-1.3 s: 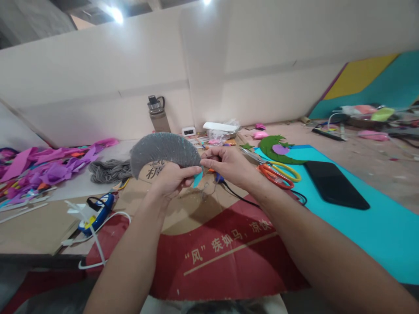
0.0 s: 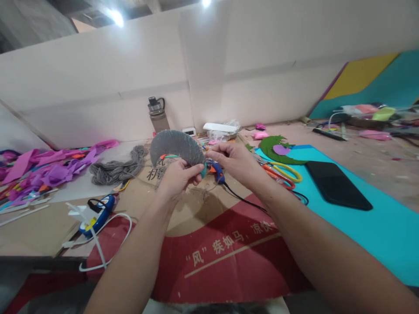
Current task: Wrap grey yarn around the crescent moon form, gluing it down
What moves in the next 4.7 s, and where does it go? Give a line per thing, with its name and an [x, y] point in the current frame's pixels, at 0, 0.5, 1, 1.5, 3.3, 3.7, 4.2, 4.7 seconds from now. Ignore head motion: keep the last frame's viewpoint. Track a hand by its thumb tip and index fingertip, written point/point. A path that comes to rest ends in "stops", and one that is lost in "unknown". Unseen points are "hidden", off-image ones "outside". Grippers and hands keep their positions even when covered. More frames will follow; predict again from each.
grey yarn-wrapped crescent moon form: [174, 144] [166, 141] [137, 150] [140, 152] [118, 172] stops
blue hot glue gun: [215, 169] [215, 169] [214, 171] [214, 165] [209, 153] stops
left hand: [207, 166]/[201, 171] [200, 159]/[196, 161] [180, 154]/[177, 153] [176, 159]/[171, 157] [158, 169]/[148, 167] [155, 167]/[147, 167] unknown
right hand: [206, 152]/[210, 162] [207, 152]/[201, 155] [214, 160]/[218, 171] [217, 175]/[218, 176] [208, 169]/[212, 171] [209, 171]/[211, 171] [208, 171]/[207, 168] [208, 170]/[208, 169]

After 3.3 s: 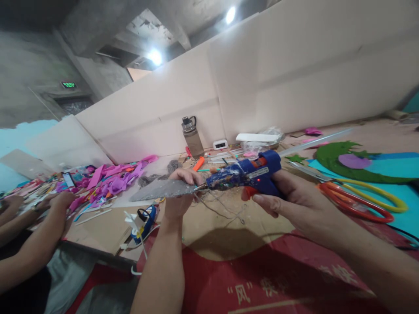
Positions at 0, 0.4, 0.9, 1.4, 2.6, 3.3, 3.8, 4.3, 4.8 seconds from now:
grey yarn-wrapped crescent moon form: [164, 188] [164, 189] [164, 189] [164, 189] [161, 176] [170, 170] [169, 172] [183, 176] [215, 180]
blue hot glue gun: [250, 172] [250, 172] [249, 173] [249, 173] [255, 162] [254, 162] [259, 171] [245, 185] [245, 185]
right hand: [250, 190]/[255, 191] [252, 192]/[254, 190] [250, 191]/[248, 186] [251, 191]/[249, 188] [249, 182]/[255, 179] [249, 181]/[253, 180] [257, 180]/[261, 181] [212, 191]/[215, 177] [233, 171]/[230, 172]

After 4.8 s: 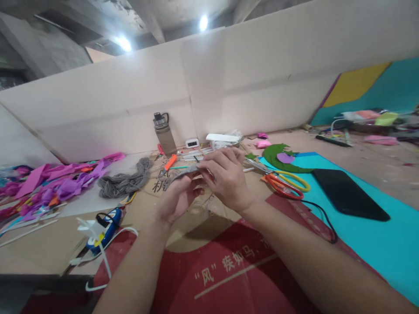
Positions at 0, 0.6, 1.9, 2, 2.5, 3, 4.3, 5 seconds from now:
grey yarn-wrapped crescent moon form: [185, 175] [166, 170] [154, 172] [156, 172] [161, 171] [162, 170] [168, 171] [189, 169]
left hand: [196, 177]/[202, 169] [180, 168]/[180, 164] [188, 170]/[182, 166] [188, 170]/[181, 165] [182, 168]/[181, 166] [183, 169]/[183, 167] [187, 175]/[190, 172] [181, 165]/[182, 183]

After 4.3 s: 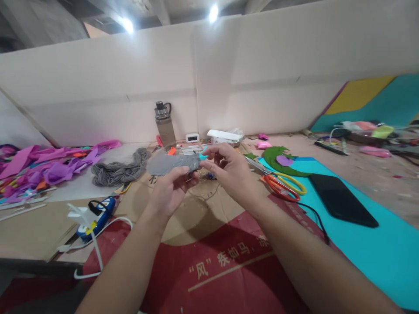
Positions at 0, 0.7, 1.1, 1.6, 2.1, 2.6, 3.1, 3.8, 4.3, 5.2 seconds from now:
grey yarn-wrapped crescent moon form: [169, 162] [191, 162] [188, 167] [186, 173] [188, 182] [188, 180] [189, 190] [169, 177] [167, 177] [176, 184]
left hand: [189, 168]/[191, 165] [183, 157]/[182, 175] [199, 167]/[196, 163] [197, 171]/[196, 170] [193, 181]/[197, 180] [196, 184]/[197, 187] [199, 191]/[201, 187] [187, 192]/[184, 195] [184, 193]/[181, 198] [188, 181]/[184, 180]
right hand: [202, 161]/[202, 156] [210, 159]/[209, 160] [204, 166]/[203, 166] [201, 172]/[203, 170] [207, 176]/[204, 182] [202, 179]/[199, 184] [204, 178]/[201, 183] [202, 183]/[198, 188] [206, 182]/[190, 182] [199, 181]/[196, 184]

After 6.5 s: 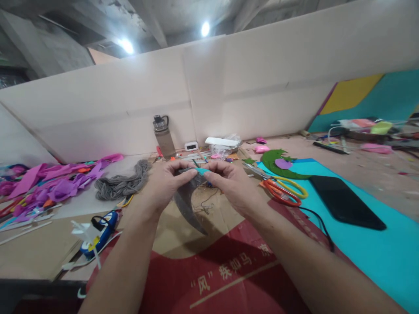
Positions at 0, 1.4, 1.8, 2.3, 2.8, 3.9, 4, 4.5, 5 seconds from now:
grey yarn-wrapped crescent moon form: [185, 199] [169, 173] [184, 185] [183, 191] [189, 196] [188, 198] [188, 198] [193, 184] [188, 185]
left hand: [200, 171]/[197, 171] [190, 188]/[192, 188] [192, 183]/[195, 184] [185, 167]/[184, 166] [192, 171]/[190, 170] [195, 174]/[194, 170] [192, 172]/[194, 169] [166, 160]/[171, 174] [190, 178]/[191, 181]
right hand: [201, 173]/[201, 175] [213, 185]/[201, 175] [210, 160]/[202, 171] [197, 177]/[194, 170] [198, 174]/[205, 179] [202, 171]/[205, 174] [202, 171]/[206, 174] [210, 163]/[212, 167] [206, 187]/[196, 188]

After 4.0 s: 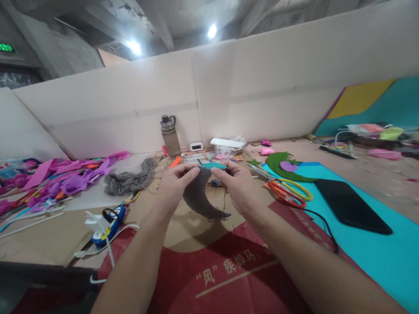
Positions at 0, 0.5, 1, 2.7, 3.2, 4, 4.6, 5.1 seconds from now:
grey yarn-wrapped crescent moon form: [196, 194] [201, 180] [196, 182] [155, 154] [148, 155] [149, 155] [146, 155] [159, 157]
blue hot glue gun: [215, 182] [215, 182] hidden [226, 184] [231, 164] [217, 161] [222, 159] [217, 160]
left hand: [200, 169]/[202, 167] [177, 157]/[180, 171] [198, 175]/[199, 178] [181, 165]/[177, 161] [171, 160]/[171, 159] [175, 161]/[172, 160] [175, 161]/[172, 160] [186, 163]/[184, 162]
right hand: [210, 168]/[213, 171] [218, 161]/[219, 165] [214, 184]/[205, 184] [232, 189]/[232, 188] [228, 175]/[230, 172] [211, 176]/[212, 178] [210, 173]/[208, 174] [205, 173]/[203, 176]

